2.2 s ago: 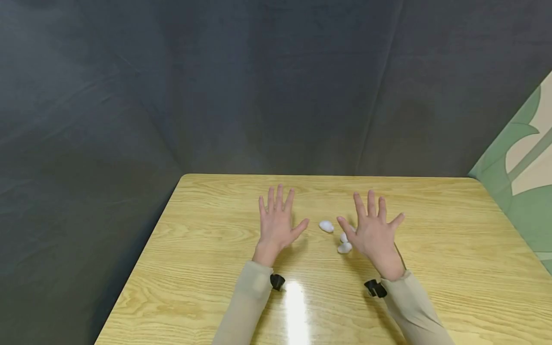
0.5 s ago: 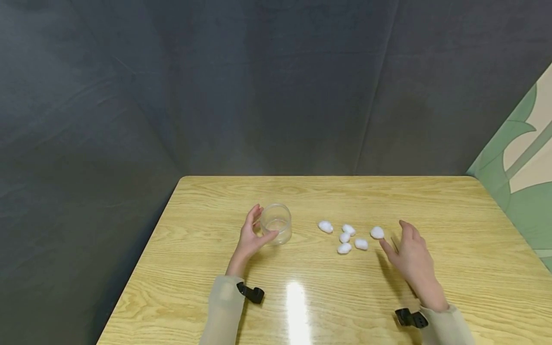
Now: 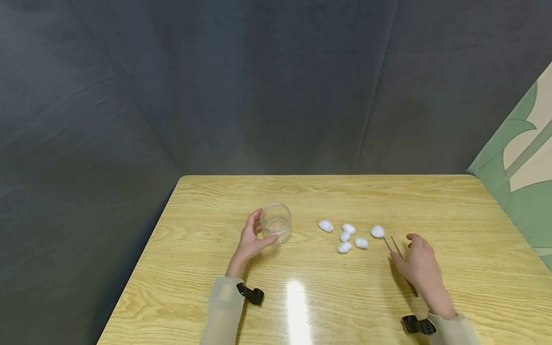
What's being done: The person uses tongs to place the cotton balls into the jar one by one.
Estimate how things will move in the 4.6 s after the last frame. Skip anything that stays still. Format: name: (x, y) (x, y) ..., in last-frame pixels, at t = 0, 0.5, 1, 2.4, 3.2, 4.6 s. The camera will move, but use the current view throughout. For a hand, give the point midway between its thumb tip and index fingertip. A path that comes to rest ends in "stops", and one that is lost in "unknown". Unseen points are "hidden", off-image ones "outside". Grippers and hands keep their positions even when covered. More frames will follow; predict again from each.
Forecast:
metal tweezers: (398, 258) (400, 263) (403, 263) (395, 257) (393, 259) (382, 245)
white cotton ball: (377, 232) (377, 232) (377, 232) (377, 232) (374, 231) (362, 215)
right hand: (408, 247) (410, 261) (414, 268) (403, 260) (400, 261) (389, 247)

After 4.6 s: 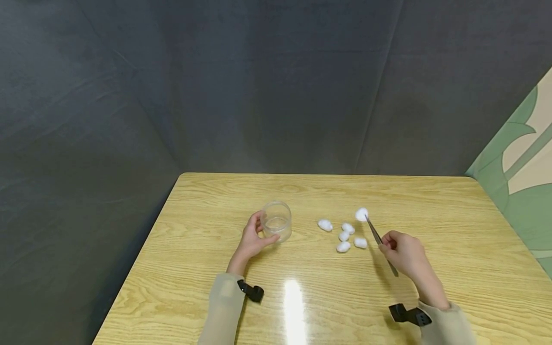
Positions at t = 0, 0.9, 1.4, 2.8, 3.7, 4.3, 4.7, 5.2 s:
metal tweezers: (381, 245) (356, 237) (340, 233) (302, 238) (314, 238) (338, 239) (352, 243) (371, 254)
white cotton ball: (361, 215) (335, 206) (318, 204) (281, 218) (284, 225) stops
right hand: (388, 247) (364, 238) (346, 235) (311, 241) (322, 240) (346, 242) (361, 247) (379, 259)

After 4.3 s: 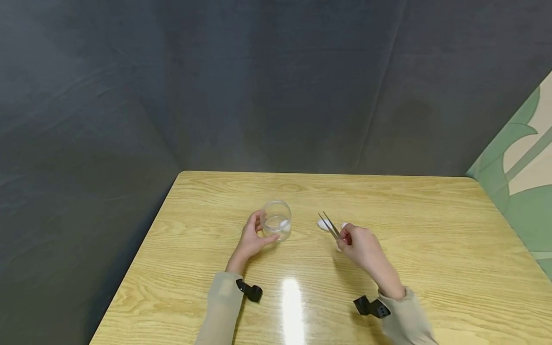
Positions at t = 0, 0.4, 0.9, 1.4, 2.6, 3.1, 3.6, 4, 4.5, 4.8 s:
metal tweezers: (339, 239) (353, 243) (372, 254) (382, 263) (382, 267) (383, 262) (375, 254) (361, 244) (342, 233) (330, 231)
white cotton ball: (360, 243) (360, 243) (360, 243) (360, 243) (360, 242) (360, 236) (353, 227) (339, 217) (320, 208) (308, 207)
right hand: (348, 241) (363, 246) (381, 259) (390, 267) (389, 269) (389, 263) (382, 254) (369, 245) (350, 235) (338, 234)

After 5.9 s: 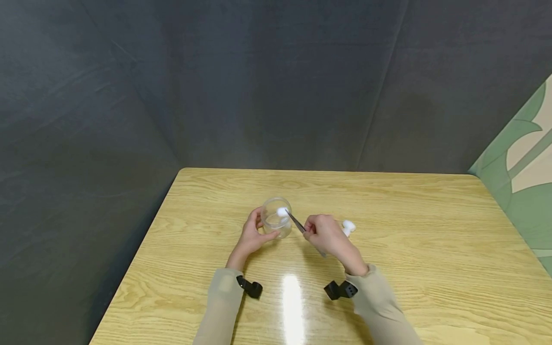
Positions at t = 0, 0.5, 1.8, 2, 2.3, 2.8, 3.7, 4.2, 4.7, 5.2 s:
metal tweezers: (305, 233) (305, 233) (336, 235) (343, 237) (351, 239) (362, 245) (367, 252) (367, 251) (368, 247) (365, 243)
white cotton ball: (283, 212) (283, 227) stops
white cotton ball: (349, 225) (349, 225) (349, 225) (349, 225) (349, 225) (349, 225) (349, 225) (348, 224) (348, 220) (345, 214)
right hand: (312, 234) (313, 235) (344, 238) (350, 239) (359, 242) (369, 248) (374, 255) (373, 253) (374, 249) (371, 245)

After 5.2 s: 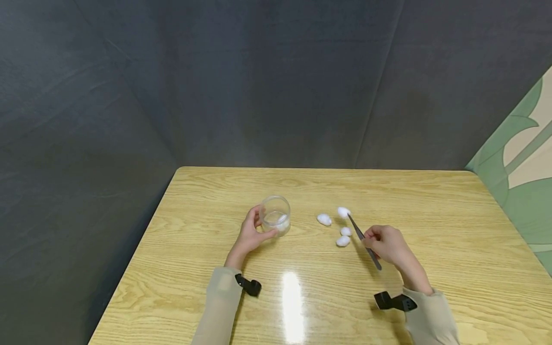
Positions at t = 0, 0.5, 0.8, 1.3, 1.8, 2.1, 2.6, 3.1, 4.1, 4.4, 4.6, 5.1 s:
metal tweezers: (364, 241) (355, 235) (346, 231) (331, 231) (315, 231) (308, 232) (304, 232) (305, 231) (327, 230) (336, 232) (342, 234) (357, 238)
white cotton ball: (343, 212) (333, 205) (324, 202) (307, 202) (291, 203) (284, 205) (282, 214) (277, 214) stops
right hand: (370, 242) (360, 236) (352, 233) (337, 232) (321, 232) (315, 233) (311, 233) (313, 233) (334, 233) (343, 234) (348, 236) (363, 241)

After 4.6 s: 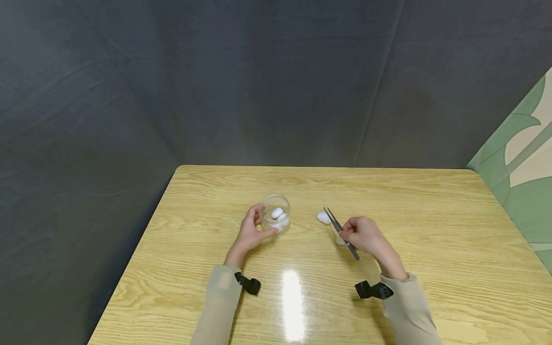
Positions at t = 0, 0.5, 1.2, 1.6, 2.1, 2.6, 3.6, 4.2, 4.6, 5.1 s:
metal tweezers: (342, 233) (357, 237) (368, 249) (367, 251) (366, 252) (366, 246) (343, 228) (323, 223) (310, 224) (301, 227)
white cotton ball: (347, 230) (347, 230) (347, 230) (347, 230) (346, 230) (346, 224) (322, 205) (300, 200) (287, 202) (279, 208)
right hand: (348, 235) (363, 240) (375, 252) (374, 256) (372, 254) (372, 249) (349, 229) (329, 224) (316, 225) (308, 227)

